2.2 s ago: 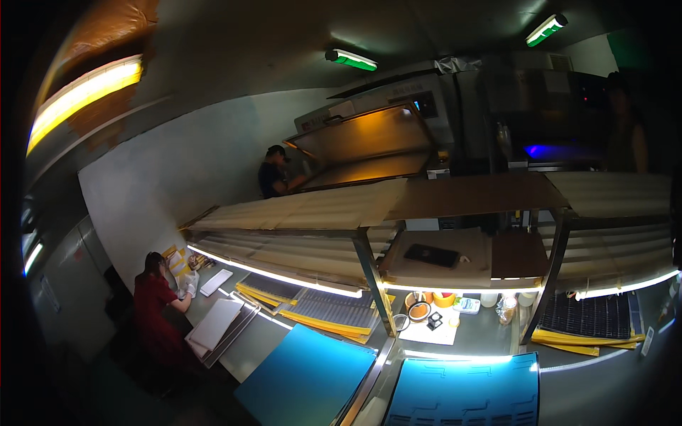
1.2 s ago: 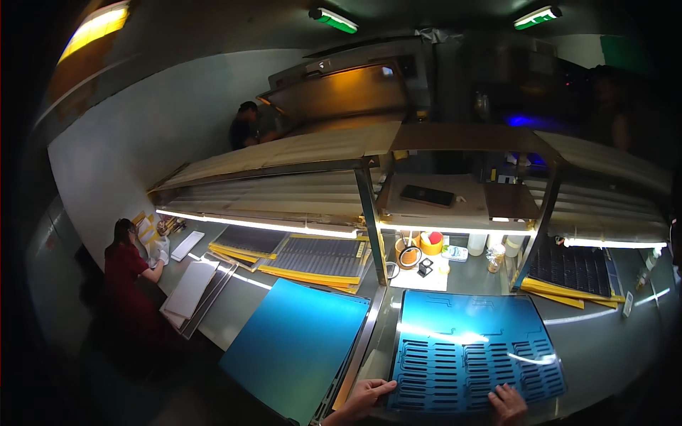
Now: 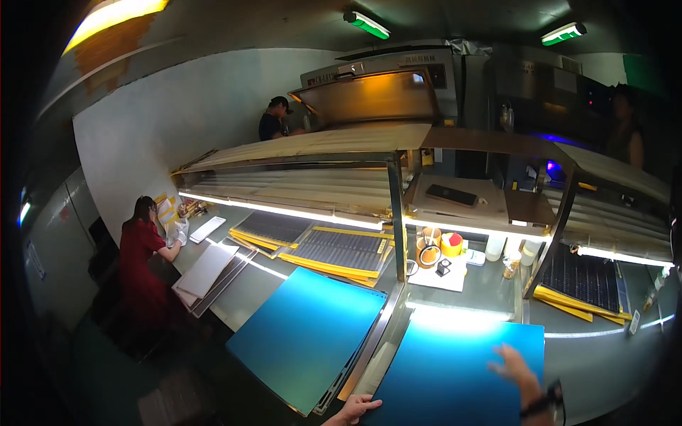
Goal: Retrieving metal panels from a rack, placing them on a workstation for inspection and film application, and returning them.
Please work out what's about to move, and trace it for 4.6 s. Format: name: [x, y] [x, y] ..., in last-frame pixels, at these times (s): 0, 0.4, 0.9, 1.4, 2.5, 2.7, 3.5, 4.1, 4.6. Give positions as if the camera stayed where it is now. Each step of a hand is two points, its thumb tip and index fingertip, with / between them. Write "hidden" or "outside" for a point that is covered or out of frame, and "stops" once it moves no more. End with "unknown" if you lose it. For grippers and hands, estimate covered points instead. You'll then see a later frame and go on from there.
blue metal panel: [309, 332] [309, 332] [306, 348] [284, 288] hidden hidden hidden hidden hidden
blue metal panel: hidden hidden [342, 294] [342, 294] [353, 373] [358, 371] [356, 374] [359, 365] [419, 387]
clear film with black pattern: hidden hidden [347, 295] [347, 295] [353, 373] [358, 371] [356, 374] [363, 356] [319, 336]
left hand: [379, 402]/[383, 399] [341, 380]/[326, 359] [284, 416]/[294, 404] [195, 310]/[193, 311] outside outside outside [381, 400]/[377, 399] [288, 314]/[289, 315]
right hand: [487, 370]/[493, 350] [482, 418]/[500, 395] outside/[460, 420] [396, 414]/[398, 403] [398, 401]/[399, 389] [403, 394]/[404, 385] [403, 396]/[407, 392] [404, 393]/[404, 388] [467, 389]/[467, 386]

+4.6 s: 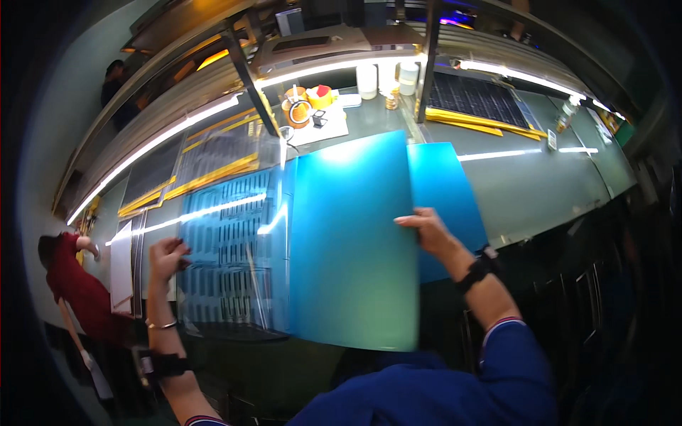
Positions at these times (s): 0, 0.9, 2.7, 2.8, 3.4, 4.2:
blue metal panel: [354, 245] [601, 344] [539, 328] [539, 327] [540, 319] [538, 317]
clear film with black pattern: [234, 250] [297, 228] [306, 233] [307, 233] [313, 243] [320, 245]
left hand: [188, 243]/[190, 244] [250, 234]/[251, 233] [363, 207]/[360, 200] [364, 207]/[360, 200] [374, 201]/[368, 192] [368, 198]/[360, 186]
right hand: [403, 222]/[400, 220] [603, 359]/[603, 356] [541, 327]/[542, 327] [542, 326]/[543, 326] [544, 318]/[542, 319] [540, 316]/[539, 317]

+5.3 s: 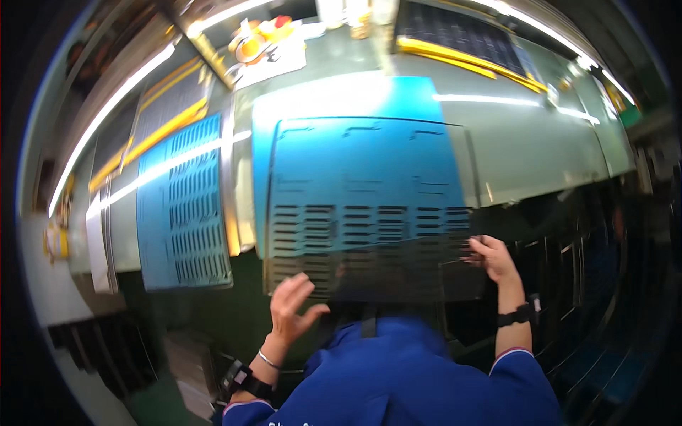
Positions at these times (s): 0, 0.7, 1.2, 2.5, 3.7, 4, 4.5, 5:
clear film with black pattern: [368, 211] [343, 178] [346, 175] [354, 155] [349, 169] [361, 158] [366, 160] [360, 155]
left hand: [320, 302]/[309, 286] [264, 253]/[267, 223] [267, 258]/[272, 221] [260, 269]/[264, 233] [302, 171]/[290, 146] [277, 116]/[265, 103] [258, 115]/[249, 105] [263, 117]/[251, 112]
right hand: [473, 240]/[469, 241] [466, 169]/[465, 166] [470, 171]/[470, 163] [427, 91]/[426, 83] [418, 92]/[426, 79] [422, 114]/[431, 91] [459, 230]/[469, 178] [453, 223]/[454, 181]

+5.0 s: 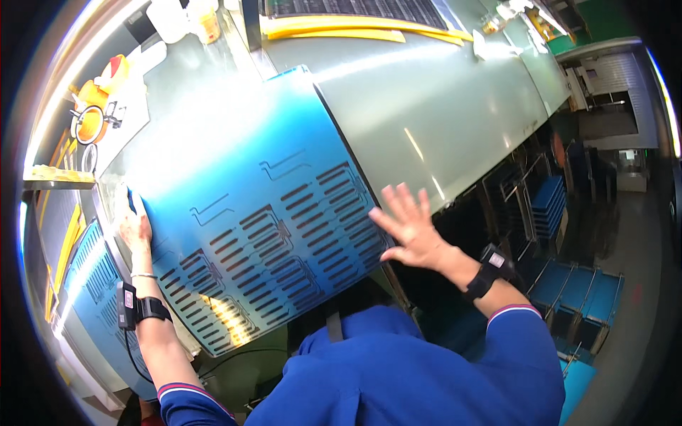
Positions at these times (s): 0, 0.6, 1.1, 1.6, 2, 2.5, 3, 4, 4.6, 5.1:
blue metal panel: [254, 211] [254, 211] [254, 211] [243, 241] hidden hidden hidden hidden hidden hidden
clear film with black pattern: [254, 213] [248, 215] [260, 240] [256, 301] hidden hidden hidden hidden hidden hidden
left hand: [138, 198]/[126, 192] [136, 210]/[113, 209] [244, 341]/[214, 334] [149, 405]/[152, 382] unknown
right hand: [386, 257]/[376, 210] [314, 105]/[327, 76] [399, 267]/[394, 234] [392, 218]/[376, 222] [420, 97]/[451, 89] unknown

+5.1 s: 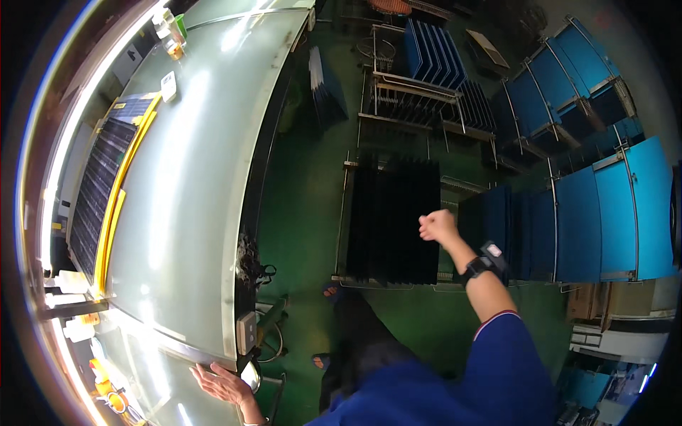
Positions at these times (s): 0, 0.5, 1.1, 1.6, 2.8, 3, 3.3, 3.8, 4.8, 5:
blue metal panel: hidden hidden hidden hidden [163, 260] [187, 339] [204, 383] [198, 381] [188, 381] [188, 381]
left hand: [211, 366]/[196, 366] [212, 388]/[202, 383] [219, 398]/[207, 392] [225, 402]/[213, 395] outside outside outside outside outside outside
right hand: [421, 214]/[422, 223] [390, 221]/[396, 221] [385, 217]/[394, 219] [396, 222]/[400, 225] [342, 273]/[317, 188] [229, 348]/[226, 336] [249, 399]/[248, 393] [241, 400]/[247, 398] outside outside

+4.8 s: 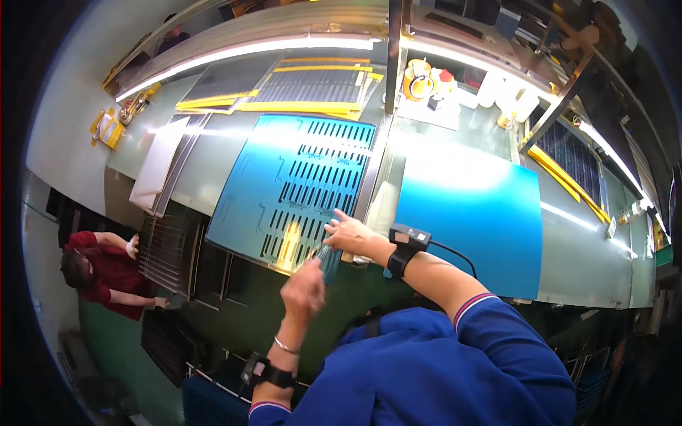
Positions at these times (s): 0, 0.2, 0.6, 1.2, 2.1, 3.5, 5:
clear film with black pattern: [293, 192] [283, 182] [321, 189] [432, 271] [462, 229] [468, 223] [472, 217]
left hand: [319, 275]/[321, 273] [337, 252]/[329, 235] [319, 245]/[311, 228] [329, 309]/[324, 309] [390, 282]/[398, 245] [370, 289]/[380, 252] [420, 154]/[410, 141]
right hand: [334, 254]/[325, 245] [294, 186]/[287, 187] [333, 256]/[314, 244] [490, 323]/[496, 324] [535, 273]/[539, 265] [528, 183]/[526, 176] [527, 303]/[543, 260]

